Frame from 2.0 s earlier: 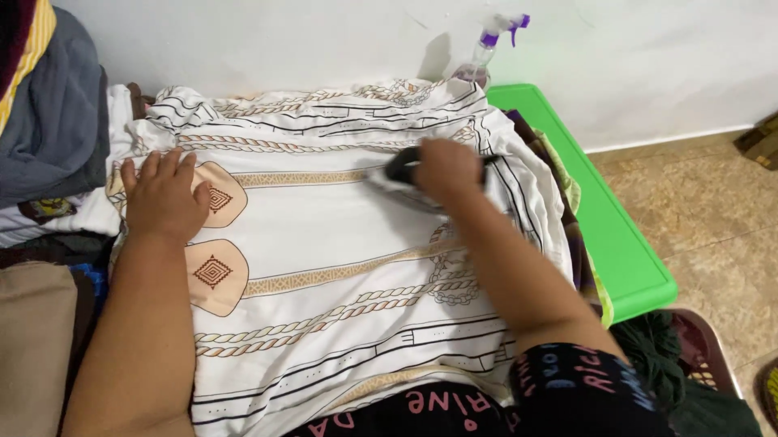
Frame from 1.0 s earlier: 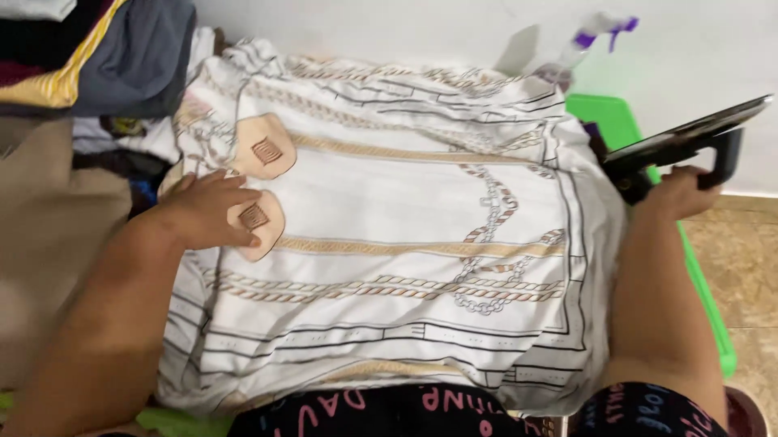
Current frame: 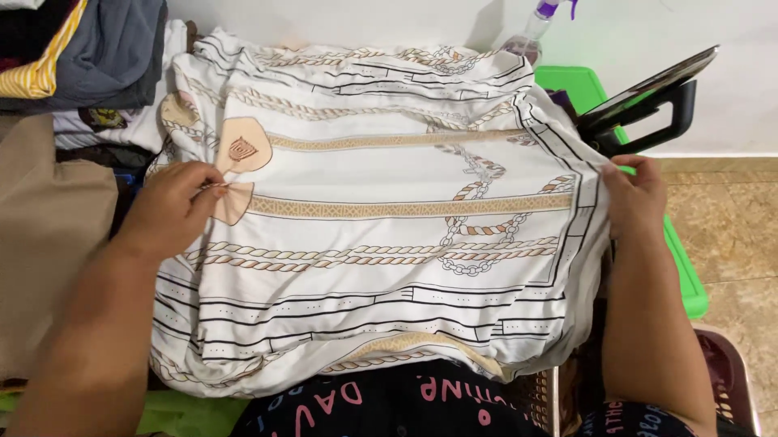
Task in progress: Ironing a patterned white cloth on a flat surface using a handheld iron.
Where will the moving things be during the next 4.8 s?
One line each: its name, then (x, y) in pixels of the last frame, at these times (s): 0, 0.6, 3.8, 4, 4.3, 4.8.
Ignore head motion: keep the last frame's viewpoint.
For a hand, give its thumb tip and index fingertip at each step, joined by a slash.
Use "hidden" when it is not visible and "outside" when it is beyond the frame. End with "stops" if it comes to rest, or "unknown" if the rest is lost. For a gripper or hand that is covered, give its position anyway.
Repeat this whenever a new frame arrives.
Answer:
white cloth with rope and chain pattern: (383, 218) (389, 267) (345, 230) (336, 216) (345, 226) (349, 221)
left hand: (221, 189)/(218, 183) (221, 373)/(226, 338) unknown
right hand: (609, 166)/(616, 162) (659, 312)/(664, 299) (604, 69)/(604, 64) (622, 8)/(620, 3) (580, 45)/(575, 38) (528, 101)/(543, 77)

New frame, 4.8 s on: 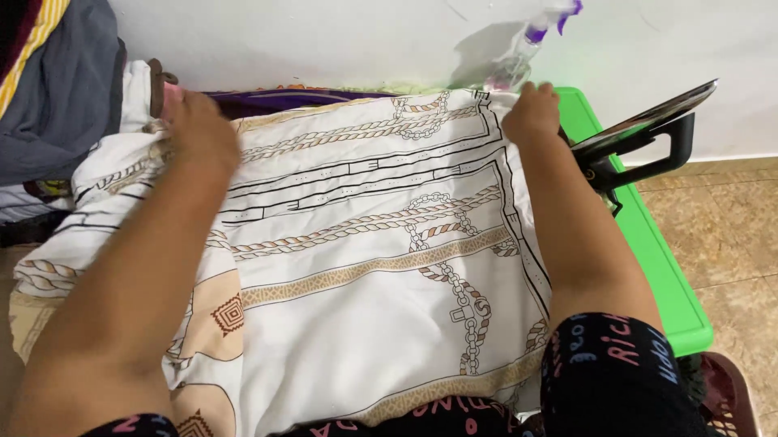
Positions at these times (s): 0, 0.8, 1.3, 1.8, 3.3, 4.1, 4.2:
black and silver clothes iron: (642, 140) (642, 140) (661, 147) (410, 200) (375, 147) (449, 219) (457, 220)
white cloth with rope and chain pattern: (328, 255) (345, 273) stops
left hand: (229, 147)/(217, 128) (319, 219)/(300, 176) (277, 230)/(265, 197) (290, 199)/(271, 164) (262, 176)/(247, 149) stops
right hand: (506, 119)/(518, 95) (633, 172)/(666, 164) (670, 119)/(685, 114) (424, 177)/(423, 168) (401, 121)/(402, 116) (494, 187)/(499, 176) (500, 189)/(505, 177)

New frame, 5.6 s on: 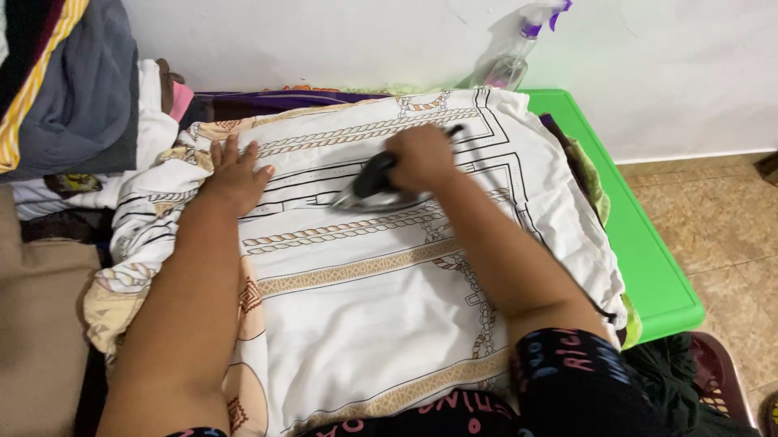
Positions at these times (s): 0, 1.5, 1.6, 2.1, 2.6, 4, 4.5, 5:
black and silver clothes iron: (383, 185) (472, 146) (445, 155) (446, 149) (361, 212) (495, 142) (366, 205) (477, 145)
right hand: (399, 166)/(397, 159) (479, 134)/(479, 126) (456, 145)/(456, 134) (453, 139)/(455, 131) (375, 185)/(375, 179) (505, 129)/(507, 122) (382, 185)/(382, 177) (489, 135)/(492, 127)

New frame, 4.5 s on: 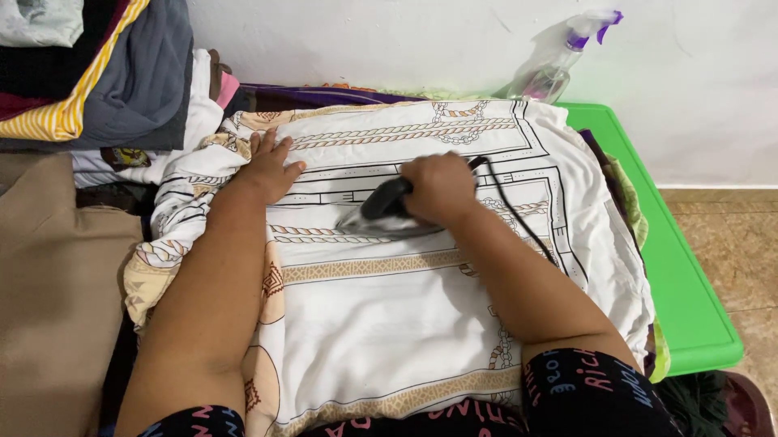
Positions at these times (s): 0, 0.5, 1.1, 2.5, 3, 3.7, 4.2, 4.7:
black and silver clothes iron: (394, 209) (511, 163) (478, 163) (424, 194) (498, 154) (408, 127) (459, 120) (488, 120)
left hand: (302, 165)/(289, 139) (303, 164)/(288, 138) (303, 164)/(287, 138) (304, 163)/(289, 136) (302, 164)/(287, 136) (285, 161)/(273, 136) stops
right hand: (412, 190)/(413, 183) (525, 154)/(528, 146) (486, 154)/(493, 146) (442, 181)/(444, 171) (510, 143)/(514, 136) (419, 117)/(421, 107) (467, 105)/(469, 99) (491, 109)/(497, 100)

